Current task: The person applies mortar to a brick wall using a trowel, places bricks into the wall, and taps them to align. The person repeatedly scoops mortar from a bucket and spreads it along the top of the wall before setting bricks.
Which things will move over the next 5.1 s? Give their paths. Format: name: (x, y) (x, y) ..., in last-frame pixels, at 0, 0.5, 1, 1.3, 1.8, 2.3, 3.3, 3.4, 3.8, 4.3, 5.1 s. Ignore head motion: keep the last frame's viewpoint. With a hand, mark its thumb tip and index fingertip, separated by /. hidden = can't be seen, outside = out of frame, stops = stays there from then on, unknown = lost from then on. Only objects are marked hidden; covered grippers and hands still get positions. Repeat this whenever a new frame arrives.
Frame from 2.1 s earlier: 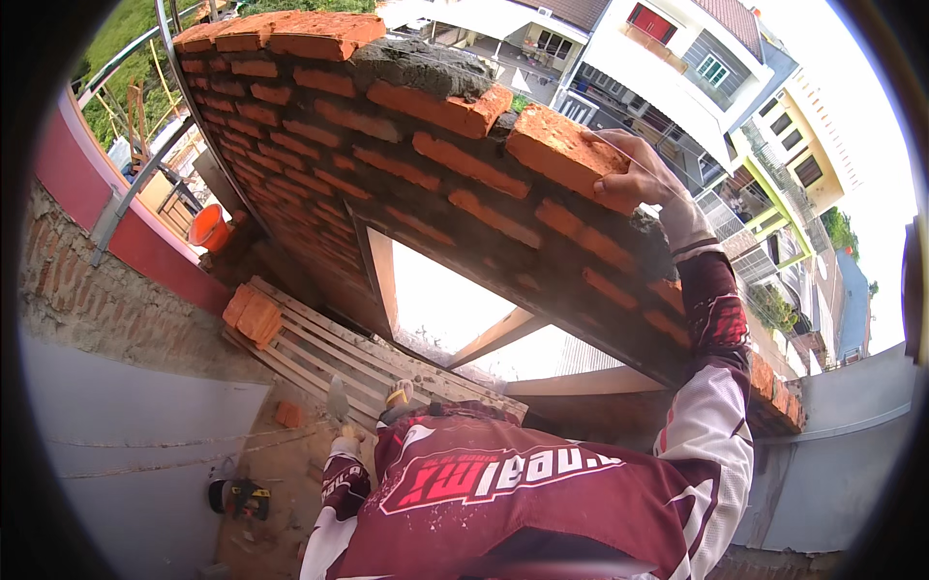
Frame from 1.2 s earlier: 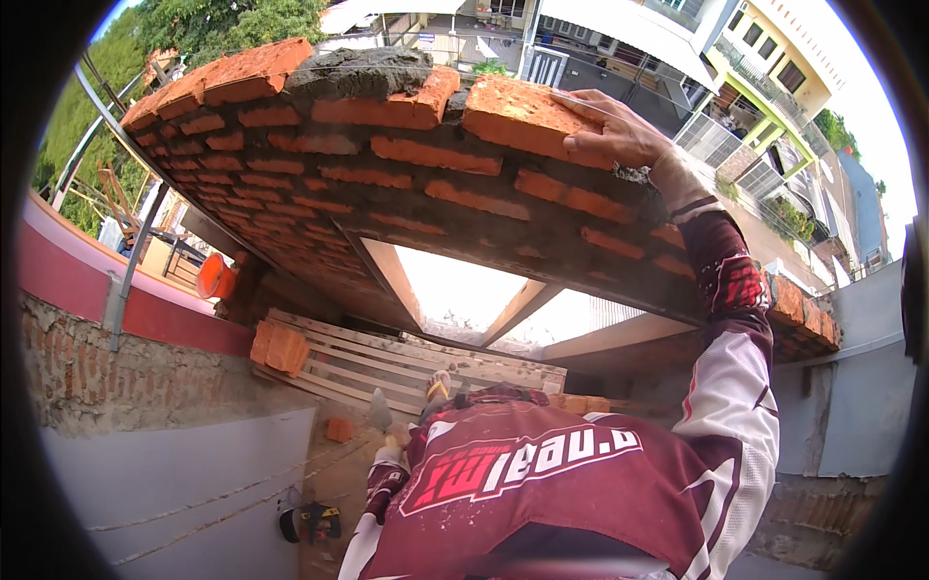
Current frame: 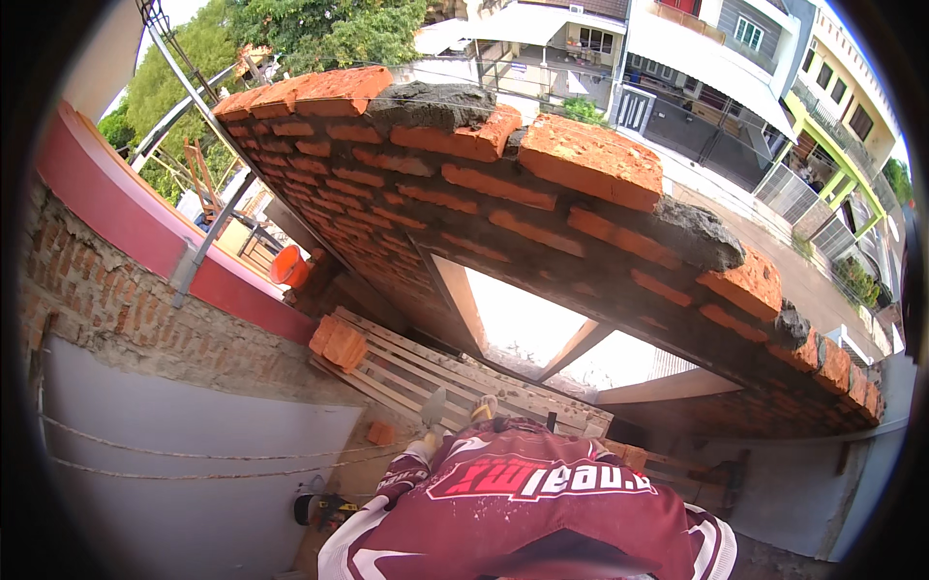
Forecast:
wooden-handled trowel: (433, 412) (516, 327) (631, 336) (667, 345) (617, 290) (618, 341) (580, 382) (580, 383) (573, 388) (566, 387) (531, 335)
left hand: (438, 433)/(435, 440) (508, 387)/(501, 374) (574, 398)/(571, 361) (530, 270)/(524, 244) (504, 181)/(512, 138) (506, 187)/(504, 142) (471, 177)/(457, 173) (468, 190)/(449, 182) (488, 225)/(484, 181) (487, 291)/(470, 257) (463, 452)/(449, 444)
right hand: (553, 450)/(555, 440) (540, 392)/(543, 377) (598, 378)/(601, 367) (637, 389)/(643, 382) (617, 355)/(623, 337) (616, 394)/(619, 387) (590, 419)/(594, 415) (587, 420)/(591, 413) (579, 422)/(584, 416) (571, 421)/(578, 413) (592, 441)/(598, 442)

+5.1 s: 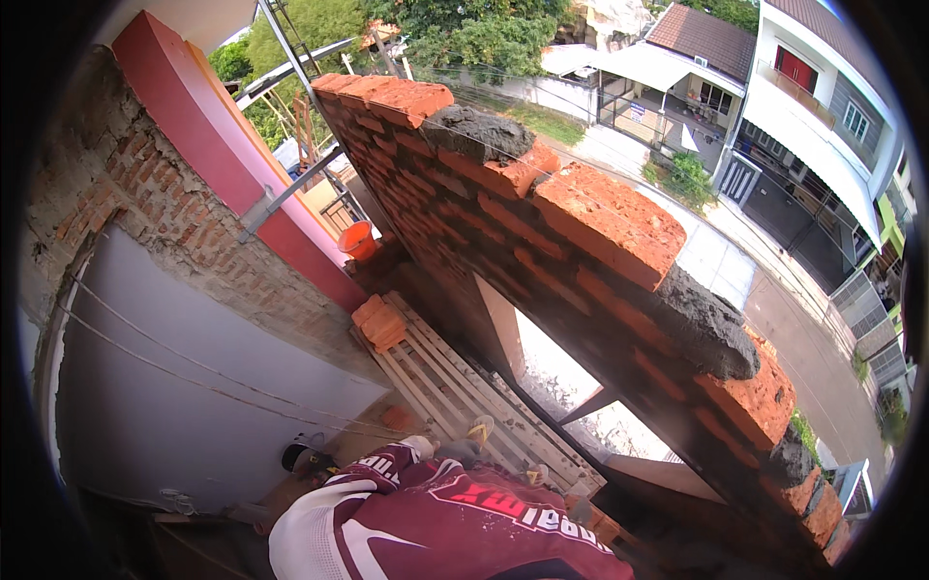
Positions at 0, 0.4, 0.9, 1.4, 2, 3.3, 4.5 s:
wooden-handled trowel: (535, 376) (518, 332) (345, 235) (356, 197) (361, 187) (424, 6) outside
left hand: (441, 460)/(434, 448) (456, 331)/(456, 329) (391, 151)/(380, 136) (413, 115)/(392, 103) (413, 115)/(392, 105) (419, 121)/(394, 106) (443, 412)/(445, 415)
right hand: (566, 499)/(573, 501) (524, 365)/(530, 355) (370, 217)/(359, 203) (379, 181)/(365, 165) (389, 174)/(377, 155) (408, 48)/(429, 40) (359, 31)/(377, 22)

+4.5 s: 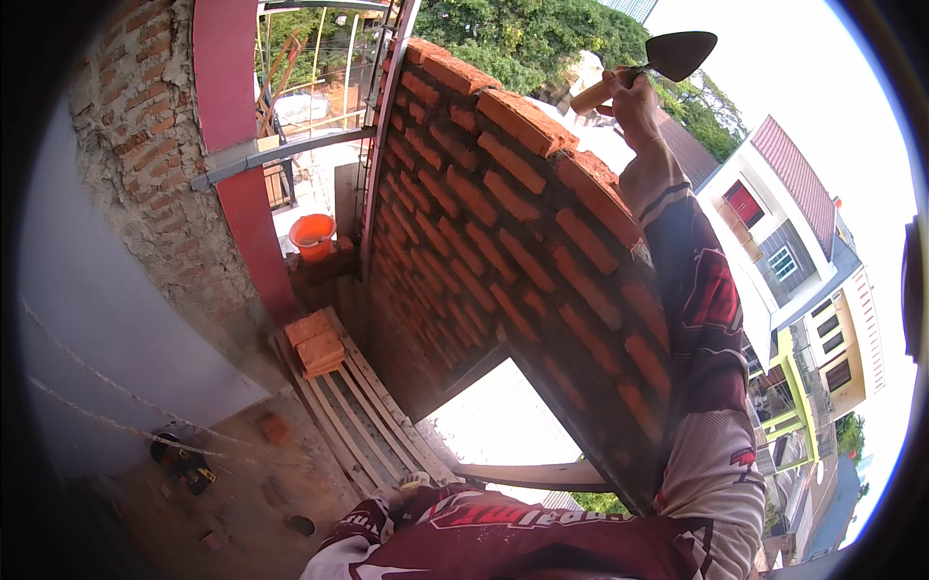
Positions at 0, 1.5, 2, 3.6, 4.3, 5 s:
wooden-handled trowel: (665, 61) (480, 142) (521, 176) (619, 407) (514, 451) (439, 473)
left hand: (428, 488)/(415, 485) (386, 502)/(392, 511) (361, 486)/(365, 491) (479, 495)/(462, 485) (405, 502)/(394, 500) (436, 506)/(417, 504)
right hand: (604, 70)/(613, 73) (458, 176)/(466, 179) (495, 214)/(503, 216) (597, 451)/(589, 443) (514, 547)/(513, 536) (528, 540)/(534, 526)

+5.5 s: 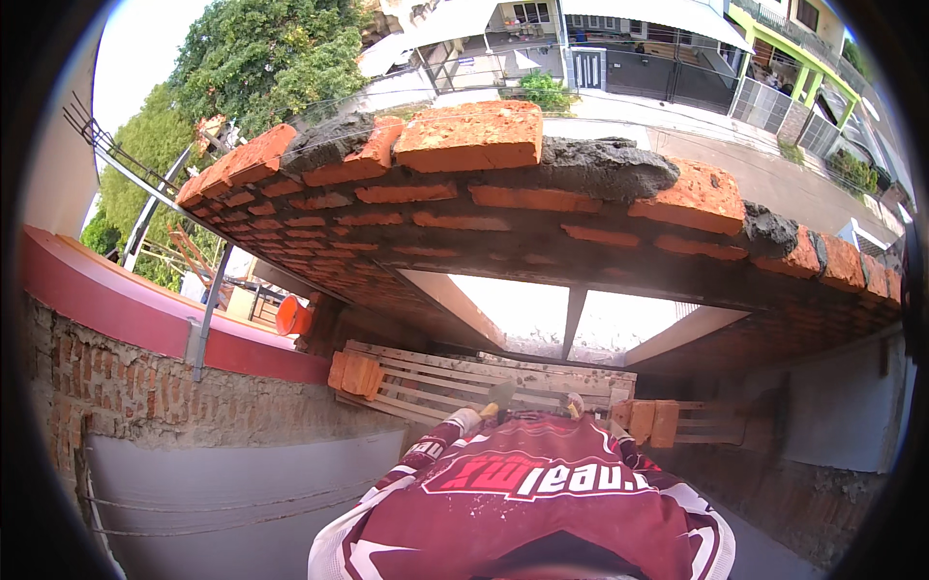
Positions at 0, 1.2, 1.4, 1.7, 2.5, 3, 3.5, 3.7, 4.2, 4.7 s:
wooden-handled trowel: (498, 399) (730, 353) (770, 368) (767, 358) (765, 382) (720, 453) (632, 474) (583, 447) (552, 374) (526, 376)
left hand: (484, 426)/(475, 424) (525, 390)/(520, 385) (467, 400)/(461, 399) (435, 410)/(428, 413) (444, 353)/(443, 357) (449, 403)/(448, 402) (450, 410)/(449, 410) (461, 383)/(454, 381) (494, 375)/(493, 368) (428, 334)/(426, 323)
right hand: (587, 432)/(587, 423) (687, 336)/(691, 334) (741, 323)/(747, 317) (755, 296)/(765, 296) (766, 317)/(772, 319) (754, 399)/(753, 397) (645, 429)/(640, 431) (579, 416)/(574, 418) (510, 370)/(519, 375) (494, 458)/(493, 466)

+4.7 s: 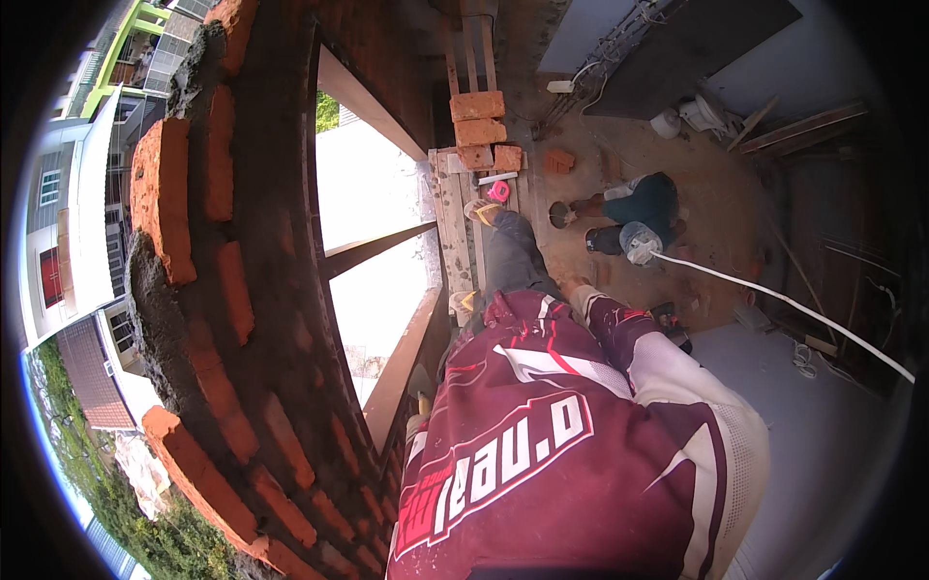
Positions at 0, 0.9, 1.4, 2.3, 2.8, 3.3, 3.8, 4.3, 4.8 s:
wooden-handled trowel: (447, 291) (464, 323) (560, 250) (423, 303) (424, 139) (445, 150) (443, 159) (465, 143) (473, 135)
orange bucket of mortar: (560, 215) (560, 215) (560, 215) (560, 215) (560, 215) (560, 215) (499, 301) (509, 302) (488, 290)
left hand: (436, 398)/(426, 403) (489, 304)/(507, 307) (558, 237)/(574, 228) (463, 261)/(470, 274) (497, 274)/(515, 285) (515, 299)/(525, 304) (503, 349)/(527, 348) (500, 325)/(508, 310) (478, 303)/(491, 293)
right hand: (551, 289)/(561, 286) (485, 127)/(478, 119) (416, 177)/(406, 178) (444, 277)/(448, 268) (432, 115)/(427, 110) (461, 121)/(457, 112) (463, 133)/(463, 127) (491, 121)/(491, 116) (500, 115)/(502, 108)

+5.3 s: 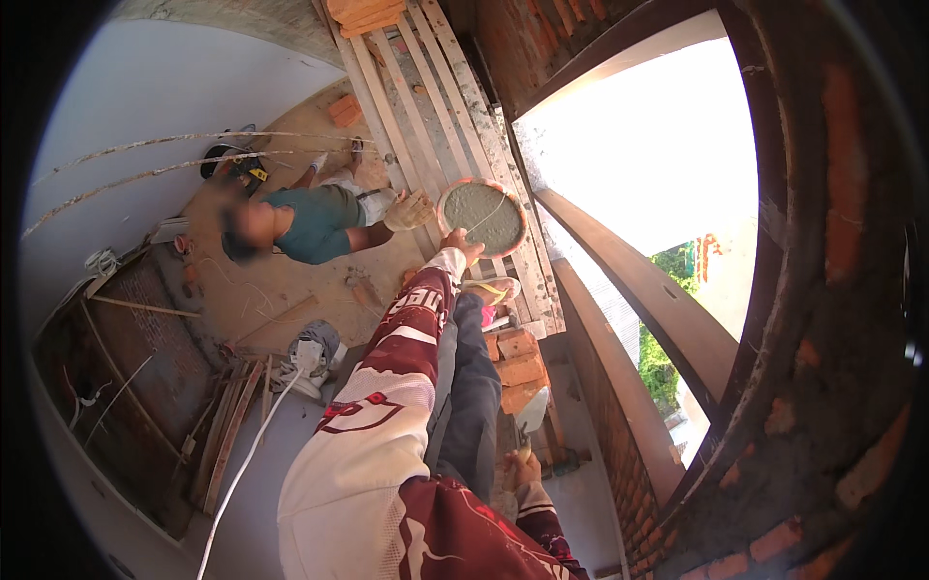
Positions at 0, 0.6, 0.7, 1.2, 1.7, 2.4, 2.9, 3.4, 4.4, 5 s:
wooden-handled trowel: (531, 415) (548, 397) (548, 393) (555, 382) (479, 412) (436, 427) (436, 454) (470, 476) (590, 447) (569, 460)
left hand: (479, 240)/(457, 242) (419, 276)/(402, 259) (437, 293)/(421, 263) (458, 289)/(456, 263) (496, 260)/(490, 247) (525, 233)/(524, 212) (529, 224)/(525, 215) (527, 250)/(518, 242) (478, 294)/(456, 273) (485, 235)/(470, 237)
right hand: (512, 450)/(512, 452) (523, 435)/(525, 438) (522, 431)/(523, 432) (518, 406)/(522, 404) (458, 416)/(451, 415) (417, 426)/(396, 426) (419, 449)/(403, 453) (458, 476)/(450, 478) (574, 472)/(576, 474) (560, 494)/(560, 496)

